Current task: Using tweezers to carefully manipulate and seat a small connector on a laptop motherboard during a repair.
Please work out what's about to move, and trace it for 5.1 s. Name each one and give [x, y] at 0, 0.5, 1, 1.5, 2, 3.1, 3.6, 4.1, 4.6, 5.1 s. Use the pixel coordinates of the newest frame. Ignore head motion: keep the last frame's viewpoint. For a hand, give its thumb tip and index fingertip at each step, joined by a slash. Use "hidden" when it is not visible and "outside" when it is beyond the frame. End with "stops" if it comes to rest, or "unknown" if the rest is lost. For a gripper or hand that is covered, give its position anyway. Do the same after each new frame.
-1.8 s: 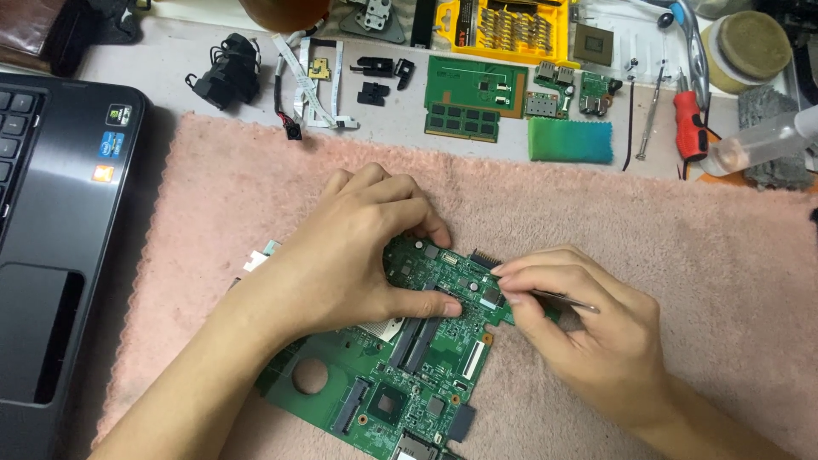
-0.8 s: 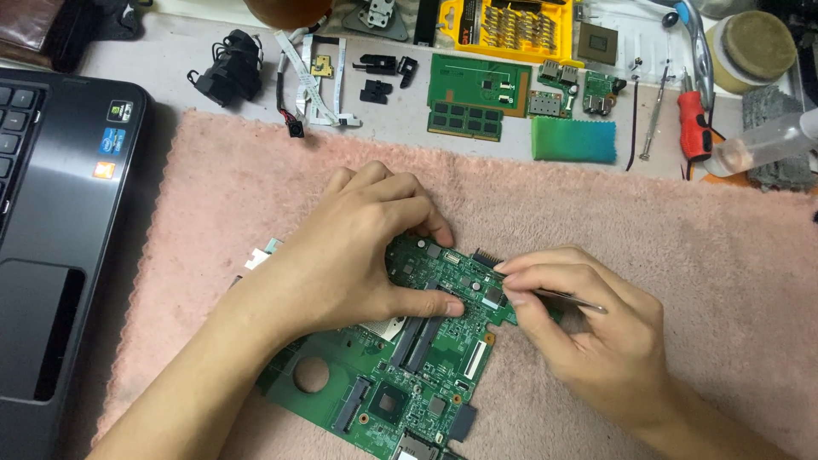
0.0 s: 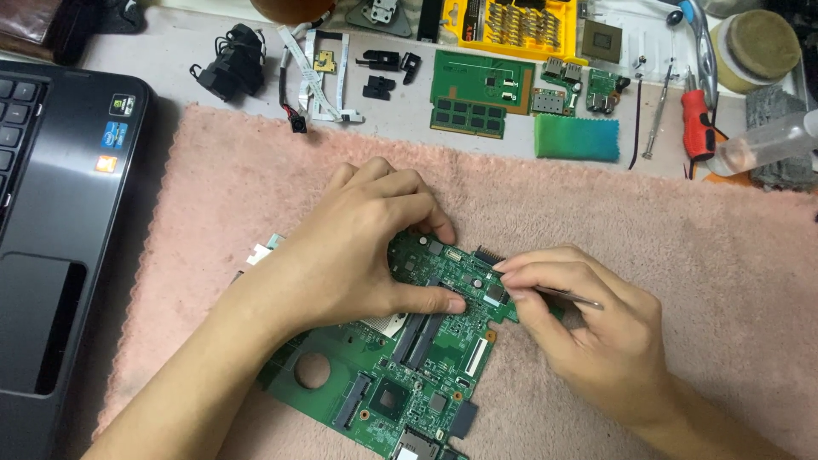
metal tweezers: [548, 290] [560, 293] [545, 290] [547, 291] [572, 302] [545, 293] [563, 289] stops
left hand: [459, 320]/[446, 249] [460, 320]/[445, 249] [454, 313]/[444, 247] [424, 283]/[412, 233] stops
right hand: [512, 286]/[510, 281] [519, 286]/[520, 280] [507, 290]/[509, 279] [511, 283]/[509, 282] [533, 288]/[537, 294] [506, 283]/[505, 281] [519, 281]/[525, 275] stops

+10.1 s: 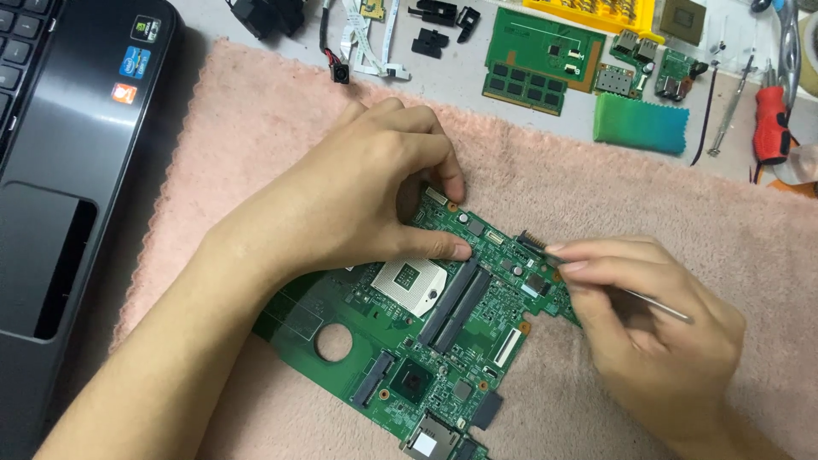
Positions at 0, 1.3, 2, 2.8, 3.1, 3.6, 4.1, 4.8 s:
metal tweezers: [612, 285] [579, 197] [572, 213] [570, 212] stops
right hand: [568, 264]/[570, 272] [557, 219]/[571, 207] [561, 226]/[562, 228] [558, 227]/[564, 227] [557, 222]/[562, 225] [554, 222]/[572, 215] [553, 226]/[569, 222] [550, 223]/[566, 219]

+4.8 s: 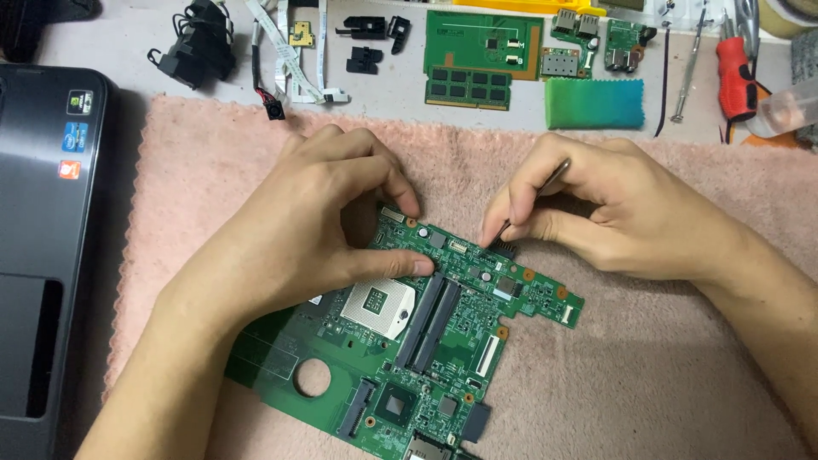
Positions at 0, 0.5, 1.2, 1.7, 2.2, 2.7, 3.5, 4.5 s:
metal tweezers: [527, 204] [529, 195] [525, 200] [531, 192] [553, 233] [546, 260] [543, 265] [633, 214]
right hand: [509, 225]/[521, 219] [514, 220]/[528, 203] [507, 225]/[518, 211] [511, 214]/[529, 199] [520, 262]/[534, 245] [506, 263]/[529, 258] [499, 262]/[517, 266] [592, 227]/[610, 210]

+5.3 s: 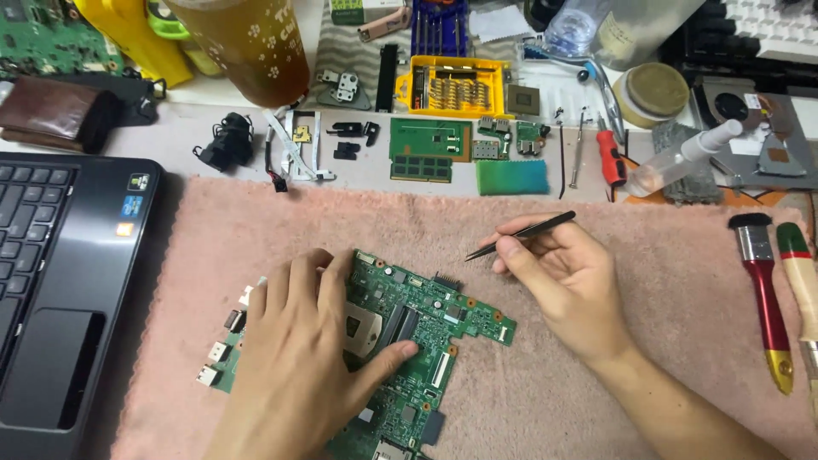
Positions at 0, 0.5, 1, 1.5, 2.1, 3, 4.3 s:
metal tweezers: [520, 235] [519, 237] [516, 239] [517, 236] [521, 234] [510, 336] [504, 295]
left hand: [417, 344]/[345, 255] [420, 337]/[353, 259] [418, 339]/[353, 258] [419, 358]/[360, 246] [412, 366]/[378, 238] [411, 368]/[390, 253] [412, 370]/[396, 257]
right hand: [505, 253]/[500, 230] [503, 250]/[499, 233] [498, 255]/[493, 237] [502, 249]/[499, 233] [508, 245]/[503, 228] [486, 351]/[478, 337] [486, 324]/[480, 308]

